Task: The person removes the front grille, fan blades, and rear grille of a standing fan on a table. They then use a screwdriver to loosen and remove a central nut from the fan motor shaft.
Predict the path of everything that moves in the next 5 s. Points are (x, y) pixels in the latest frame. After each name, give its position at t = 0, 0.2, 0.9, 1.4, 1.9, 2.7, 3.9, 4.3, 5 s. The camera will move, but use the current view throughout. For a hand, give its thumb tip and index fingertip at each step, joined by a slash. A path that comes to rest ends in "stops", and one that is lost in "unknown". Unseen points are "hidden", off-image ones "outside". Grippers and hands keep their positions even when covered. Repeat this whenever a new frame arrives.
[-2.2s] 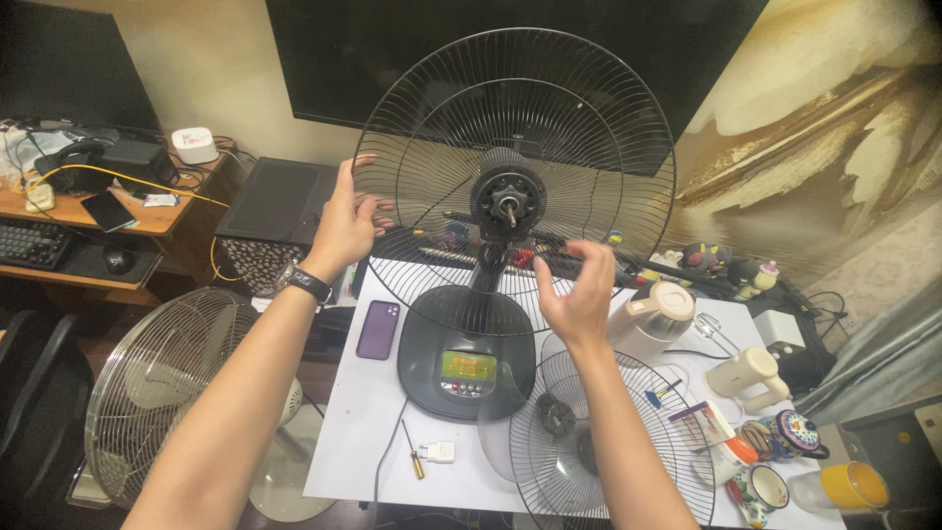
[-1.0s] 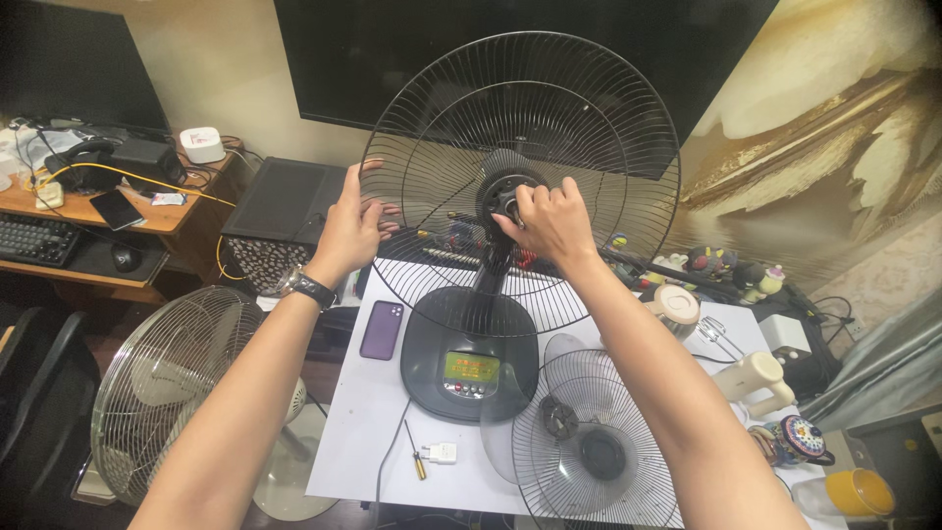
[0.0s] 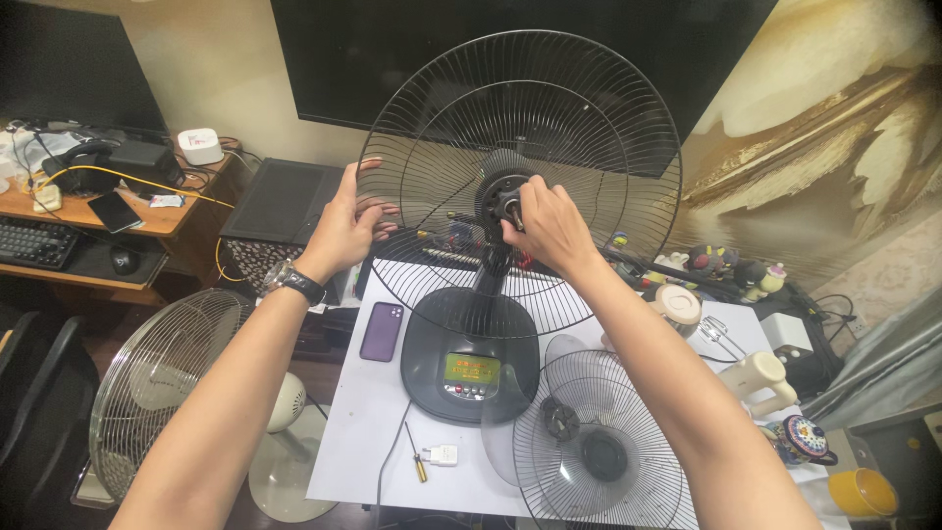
right hand: (506, 225)/(526, 205) (517, 238)/(514, 192) (494, 239)/(526, 193) (525, 229)/(498, 199) (518, 234)/(502, 201) (508, 231)/(514, 195) (500, 242)/(493, 203) (503, 231)/(508, 196) (505, 234)/(490, 207)

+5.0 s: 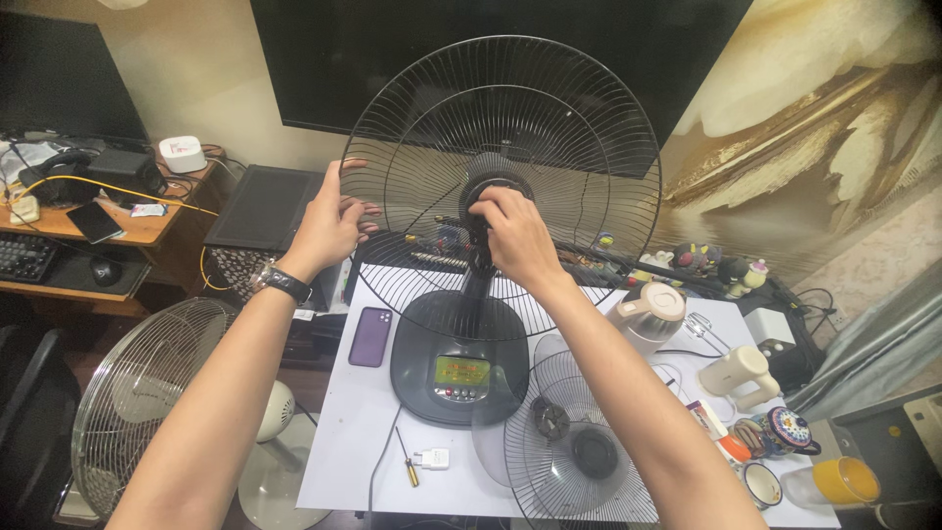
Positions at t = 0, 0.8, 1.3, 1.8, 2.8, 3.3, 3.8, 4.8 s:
right hand: (491, 234)/(476, 208) (505, 232)/(483, 199) (480, 222)/(505, 187) (477, 238)/(474, 214) (475, 231)/(503, 188) (484, 236)/(482, 210) (502, 222)/(476, 202) (499, 224)/(475, 192)

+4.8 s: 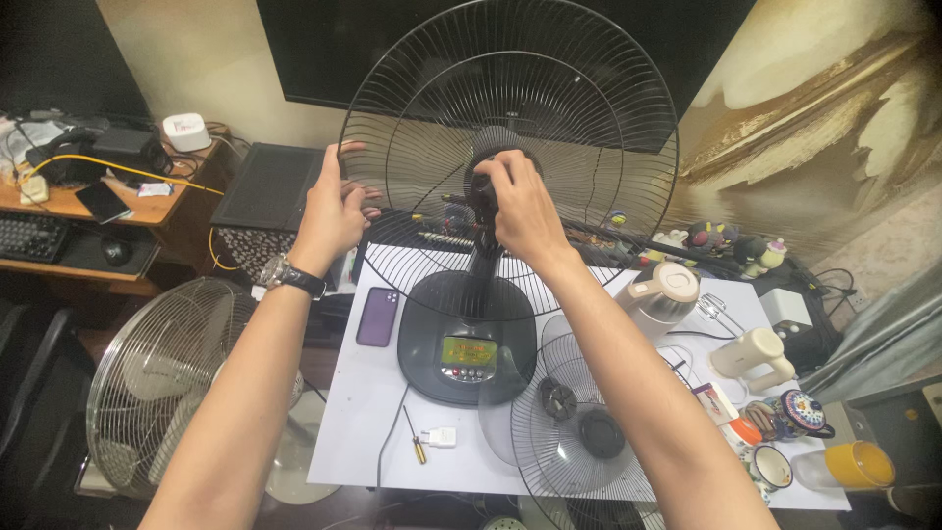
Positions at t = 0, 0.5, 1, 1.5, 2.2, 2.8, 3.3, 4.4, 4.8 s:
left hand: (360, 189)/(361, 146) (365, 192)/(365, 150) (366, 193)/(367, 151) (365, 193)/(366, 150) (368, 198)/(366, 155) (375, 225)/(388, 219) (359, 187)/(375, 188) stops
right hand: (506, 205)/(481, 172) (507, 214)/(492, 185) (483, 219)/(518, 175) (522, 210)/(493, 175) (483, 209)/(512, 172) (491, 211)/(508, 173) (497, 217)/(498, 175) (512, 206)/(500, 170) (490, 226)/(515, 167)

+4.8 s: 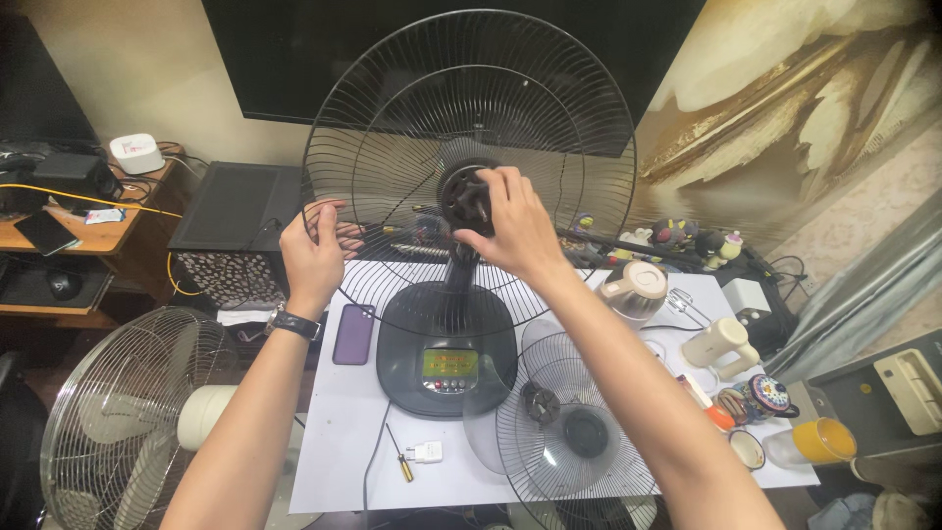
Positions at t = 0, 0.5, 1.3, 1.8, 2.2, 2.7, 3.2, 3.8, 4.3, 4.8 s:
black plastic grille lock nut: (469, 200) (468, 202) (470, 199) (469, 203) (467, 203) (476, 212) (496, 222) (561, 341) (563, 373) (570, 393)
left hand: (329, 204)/(344, 204) (330, 204)/(345, 203) (333, 204)/(347, 203) (331, 203)/(345, 203) (332, 203)/(347, 202) (332, 206)/(347, 205) (333, 208)/(348, 207) (328, 220)/(344, 217) (322, 230)/(337, 225) (321, 232)/(336, 227)
right hand: (463, 235)/(485, 175) (472, 223)/(469, 182) (465, 219)/(476, 182) (471, 233)/(474, 181) (477, 221)/(463, 184) (489, 242)/(467, 216) (467, 230)/(469, 210) (562, 331)/(559, 314) (571, 367)/(568, 365) (573, 387)/(579, 385)

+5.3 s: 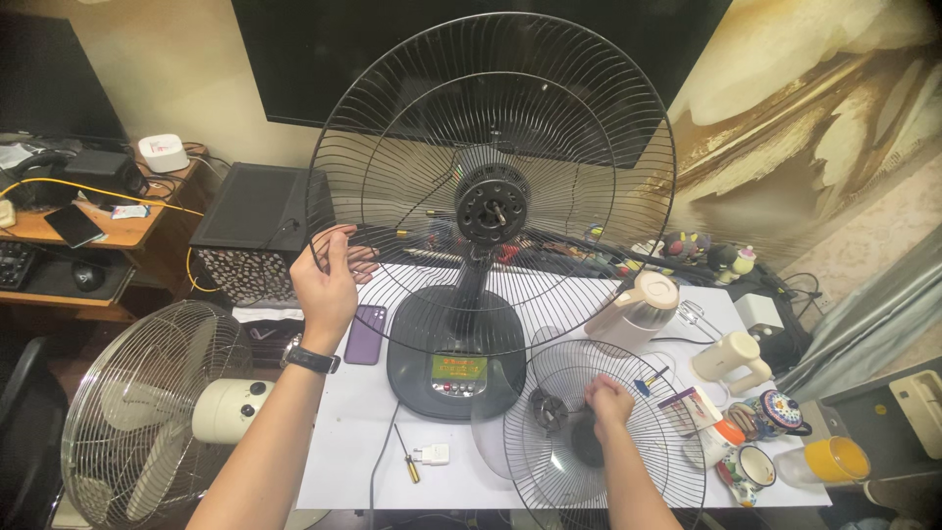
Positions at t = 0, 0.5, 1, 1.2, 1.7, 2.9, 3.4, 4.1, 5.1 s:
black wire rear fan grille: (492, 188) (502, 196) (520, 210) (530, 229) (615, 273) (602, 394) (597, 403) (592, 415) (590, 414)
left hand: (341, 233)/(355, 229) (344, 236)/(358, 231) (349, 259)/(366, 253) (363, 275)/(377, 265) (367, 259)/(383, 244) (495, 236)/(459, 176) stops
right hand: (595, 379)/(597, 374) (679, 302)/(624, 274) (683, 295)/(660, 276) (686, 309)/(667, 293) (742, 360)/(723, 345) (710, 471)/(700, 462) (698, 471)/(685, 460) (652, 471)/(650, 487) (589, 420)/(615, 407)

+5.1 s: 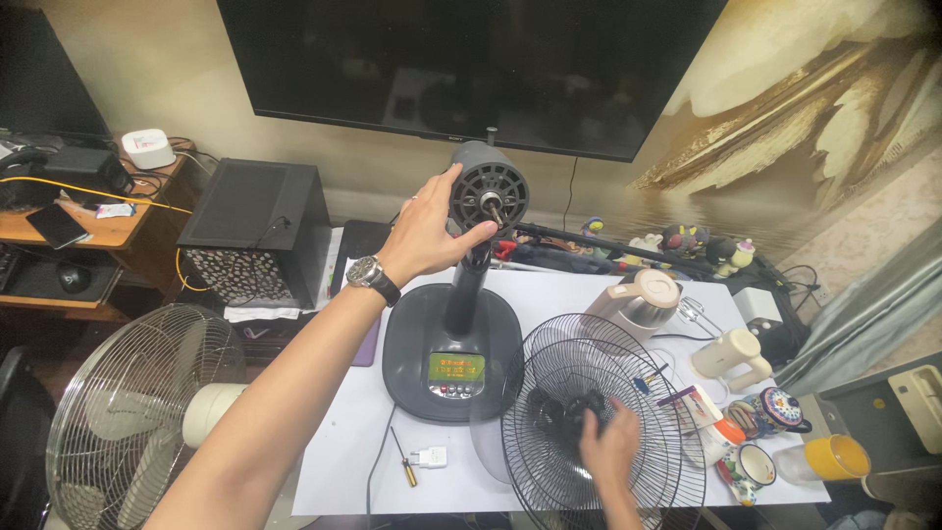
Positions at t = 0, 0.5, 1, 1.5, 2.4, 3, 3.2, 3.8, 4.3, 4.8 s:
small yellow-handled screwdriver: (408, 468) (408, 468) (408, 468) (408, 468) (408, 468) (413, 444) (435, 417) (545, 286) (545, 242) (536, 236)
white plug adapter: (431, 456) (431, 456) (420, 456) (435, 448) (462, 432) (445, 432) stops
left hand: (490, 230)/(455, 164) (489, 227)/(478, 170) (491, 229)/(465, 158) (492, 229)/(457, 161) (492, 232)/(455, 163) (486, 241)/(451, 165) (480, 241)/(455, 162) (478, 228)/(453, 163) (486, 221)/(459, 153) (489, 223)/(479, 152)
right hand: (589, 412)/(615, 398) (423, 432)/(419, 407) (424, 455)/(408, 435) (429, 454)/(438, 429) (424, 446)/(418, 427) (417, 468)/(421, 447) (424, 425)/(428, 416) (558, 297)/(556, 282) (537, 236)/(544, 225) (533, 231)/(536, 226)

